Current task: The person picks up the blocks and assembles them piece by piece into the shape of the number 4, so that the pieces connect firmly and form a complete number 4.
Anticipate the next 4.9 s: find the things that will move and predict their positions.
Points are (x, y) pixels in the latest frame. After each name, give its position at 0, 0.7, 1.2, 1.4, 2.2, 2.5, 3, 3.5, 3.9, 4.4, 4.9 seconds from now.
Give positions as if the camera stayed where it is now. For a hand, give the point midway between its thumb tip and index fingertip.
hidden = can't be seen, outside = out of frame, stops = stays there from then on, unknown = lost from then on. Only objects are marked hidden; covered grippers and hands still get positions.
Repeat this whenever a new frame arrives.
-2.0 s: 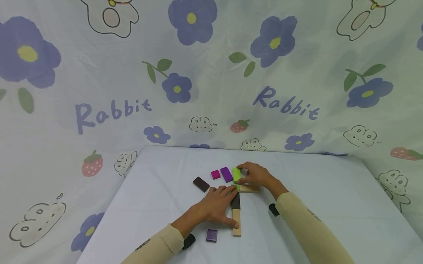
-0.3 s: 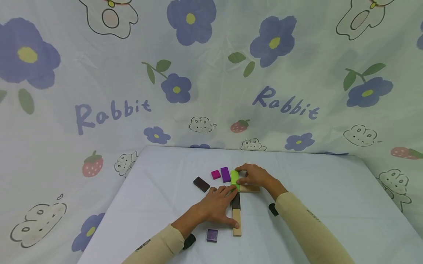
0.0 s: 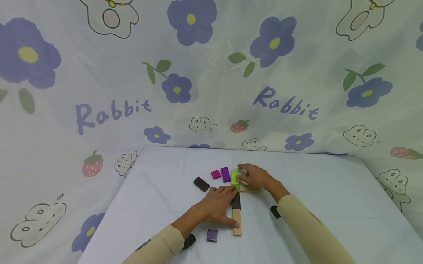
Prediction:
right hand: (230, 174) (231, 188) (229, 195) stops

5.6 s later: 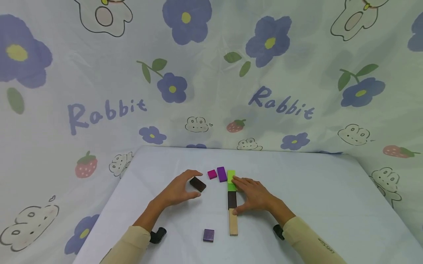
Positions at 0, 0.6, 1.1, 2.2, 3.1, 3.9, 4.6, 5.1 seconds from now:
dark brown rectangular block: (198, 184) (197, 184) (198, 186) (206, 186) (217, 187) (220, 187) stops
left hand: (194, 186) (193, 183) (192, 189) (200, 188) (212, 189) stops

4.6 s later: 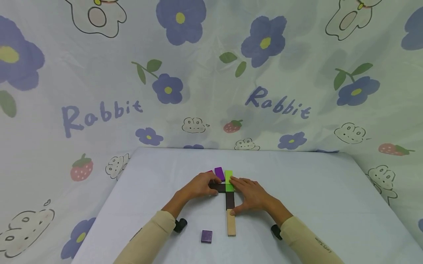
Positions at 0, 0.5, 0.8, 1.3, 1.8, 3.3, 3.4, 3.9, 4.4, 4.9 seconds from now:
left hand: (212, 190) (211, 189) (211, 188) (211, 190) (210, 200) (209, 227) (209, 229) (210, 240) (206, 246) (203, 245)

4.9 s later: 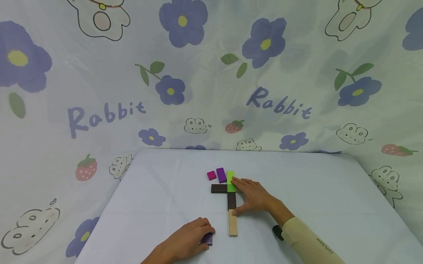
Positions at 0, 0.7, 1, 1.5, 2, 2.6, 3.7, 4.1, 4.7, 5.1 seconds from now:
dark purple square block: (208, 239) (207, 235) (205, 229) (202, 219) (197, 207) (201, 192) (207, 187) stops
left hand: (205, 245) (205, 240) (203, 233) (198, 223) (193, 209) (197, 195) (202, 188) stops

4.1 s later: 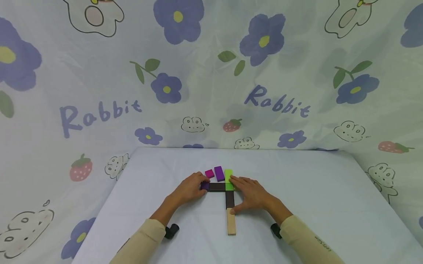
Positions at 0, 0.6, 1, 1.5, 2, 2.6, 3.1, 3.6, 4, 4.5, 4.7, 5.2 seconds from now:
bright purple rectangular block: (219, 173) (219, 173) (219, 173) (219, 173) (219, 173) (219, 173) (217, 173) (212, 173) (208, 173) stops
magenta square block: (210, 174) (210, 174) (210, 174) (210, 174) (210, 174) (210, 174) (210, 174) (206, 173) (202, 173) (199, 174) stops
left hand: (200, 188) (201, 188) (202, 187) (205, 178) (211, 172) (214, 174) (212, 173) (207, 174) (203, 174) (200, 175) stops

